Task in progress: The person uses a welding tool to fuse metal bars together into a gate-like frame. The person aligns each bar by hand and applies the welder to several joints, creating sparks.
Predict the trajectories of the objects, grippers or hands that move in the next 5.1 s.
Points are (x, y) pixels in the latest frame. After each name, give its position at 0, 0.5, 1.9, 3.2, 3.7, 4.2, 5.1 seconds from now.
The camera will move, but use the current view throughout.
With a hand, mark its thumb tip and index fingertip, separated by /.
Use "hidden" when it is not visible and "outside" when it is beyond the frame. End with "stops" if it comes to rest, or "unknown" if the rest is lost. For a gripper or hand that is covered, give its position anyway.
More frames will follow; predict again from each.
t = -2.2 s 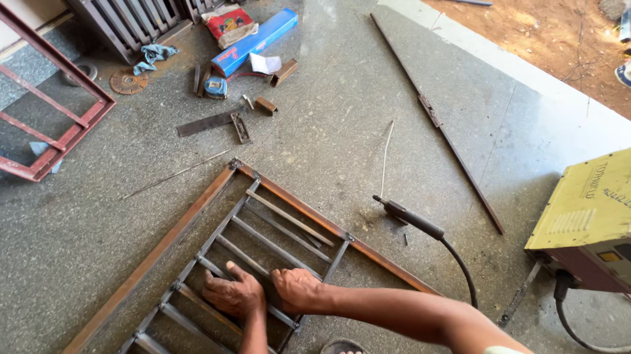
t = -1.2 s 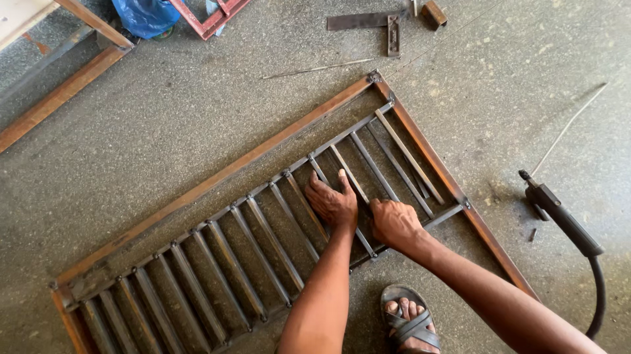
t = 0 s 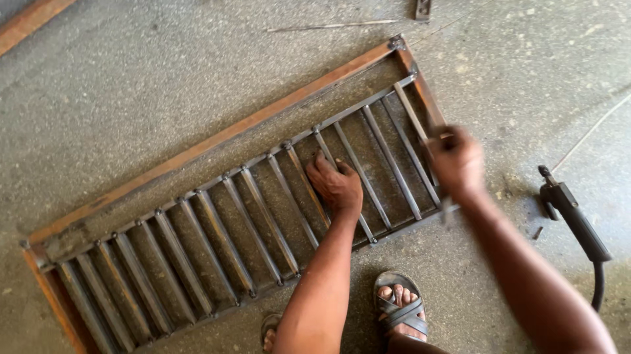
dark square steel bar: (438, 172) (518, 87) (523, 136) stops
left hand: (338, 164)/(320, 152) (338, 155)/(321, 141) (357, 203)/(328, 174) (383, 146)/(392, 142) (386, 159)/(395, 158) (392, 166)/(394, 166) (398, 184)/(405, 182)
right hand: (432, 146)/(437, 137) (519, 119)/(519, 98) (406, 185)/(422, 180) (412, 209)/(423, 189) (409, 213)/(424, 191) (409, 216)/(421, 193) (419, 221)/(432, 204)

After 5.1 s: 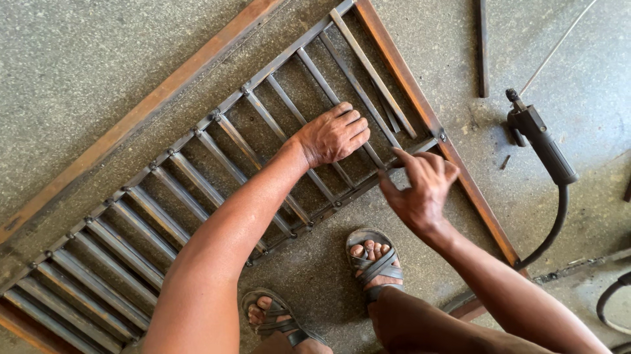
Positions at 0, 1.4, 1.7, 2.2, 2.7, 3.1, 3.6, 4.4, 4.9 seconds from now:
right hand: (388, 171)/(398, 149) (422, 169)/(442, 142) (374, 173)/(385, 143) (375, 174)/(380, 143) (378, 171)/(384, 142) (390, 202)/(397, 174) (390, 209)/(390, 184) (392, 206)/(389, 184) (406, 209)/(397, 183)

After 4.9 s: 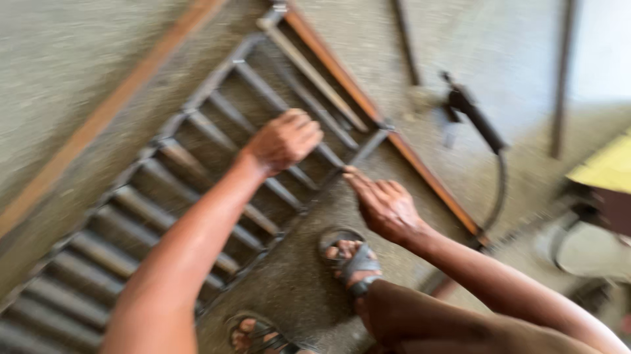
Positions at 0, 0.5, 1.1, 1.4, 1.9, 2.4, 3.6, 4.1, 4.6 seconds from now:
black welding electrode holder with rod: (475, 118) (475, 118) (466, 114) (505, 114) (554, 277) (525, 271) (537, 282) (529, 282) (529, 303)
grey square steel bar: (291, 115) (284, 109) (278, 117) stops
left hand: (309, 141)/(316, 131) (306, 136)/(311, 128) (298, 138)/(305, 131) stops
right hand: (363, 197)/(350, 174) (358, 199)/(345, 175) (441, 107)/(483, 79) (502, 122)/(509, 104) (495, 283)/(553, 237) (486, 284)/(529, 233) (486, 286)/(527, 240) (493, 299)/(525, 249) (495, 313)/(518, 258)

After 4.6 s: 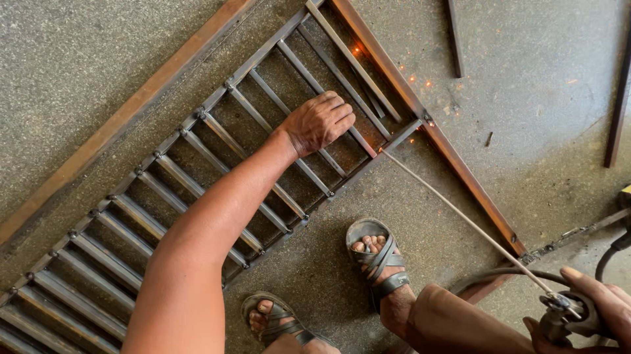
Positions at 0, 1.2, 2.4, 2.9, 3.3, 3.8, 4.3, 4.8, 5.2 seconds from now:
black welding electrode holder with rod: (574, 317) (560, 314) (591, 275) (598, 229) (557, 195) (494, 142) (452, 145) (448, 143) (448, 142)
left hand: (343, 120)/(350, 114) (347, 126)/(349, 123) (342, 119)/(345, 118) (343, 117)/(344, 116) (305, 74)/(308, 71) (311, 78)/(313, 78) (311, 79)/(315, 80) stops
right hand: (533, 322)/(569, 268) (528, 315)/(558, 264) (524, 287)/(568, 239) (523, 250)/(569, 198) (511, 200)/(557, 141) (441, 174)/(484, 101) (418, 171)/(452, 93) stops

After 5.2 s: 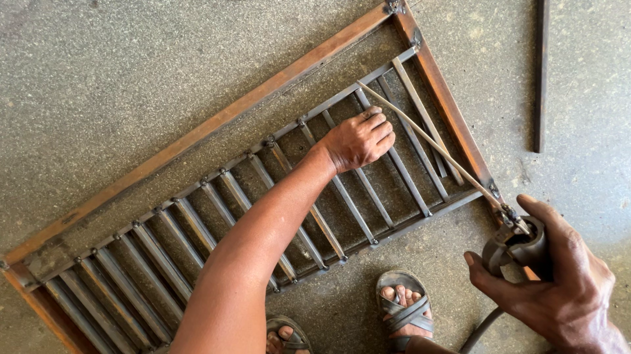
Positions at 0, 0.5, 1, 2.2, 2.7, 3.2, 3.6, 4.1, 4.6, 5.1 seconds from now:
black welding electrode holder with rod: (517, 246) (517, 245) (510, 247) (608, 192) (612, 174) (618, 172) (609, 183) stops
left hand: (387, 136)/(388, 133) (383, 144)/(384, 139) (386, 137)/(386, 135) (380, 149)/(383, 142) (384, 146)/(385, 142) (359, 117)/(347, 125) (367, 138)/(354, 147) (397, 191)/(385, 196) (384, 162)/(374, 166) (372, 148)/(369, 144)
right hand: (473, 257)/(529, 199) (474, 254)/(527, 196) (472, 258)/(517, 203) (556, 202)/(582, 219) (594, 181)/(606, 182) (594, 173)/(617, 169) (499, 150)/(512, 135) (431, 137)/(441, 122) (423, 145)/(434, 136) (419, 145)/(435, 142)

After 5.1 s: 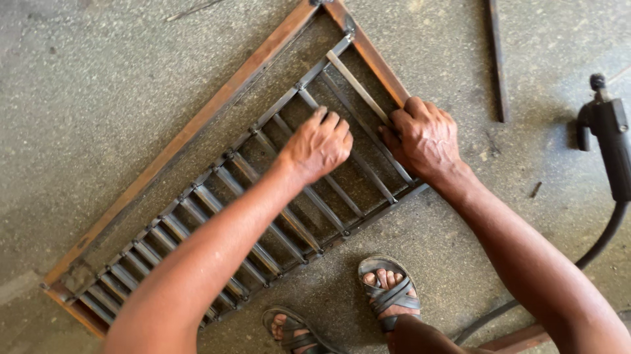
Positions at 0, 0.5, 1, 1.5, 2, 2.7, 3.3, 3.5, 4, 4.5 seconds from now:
shiny square steel bar: (375, 106) (447, 125) (488, 132) (486, 135) (480, 131) (480, 127) (468, 131) (469, 132) (346, 181) (340, 193)
left hand: (338, 140)/(335, 136) (359, 174)/(355, 151) (380, 202)/(370, 182) (384, 200)/(377, 185) (381, 181)/(378, 186) (353, 140)/(333, 126) (351, 139)/(332, 125) (353, 142)/(348, 148) (365, 173)/(367, 186) (348, 172)/(340, 186)
right hand: (382, 131)/(399, 126) (451, 154)/(463, 150) (484, 155)/(497, 156) (480, 157)/(493, 157) (486, 164)/(498, 163) (493, 166)/(503, 165) (482, 156)/(494, 160) (476, 161)/(486, 166) (389, 218)/(390, 205) (422, 230)/(421, 221)

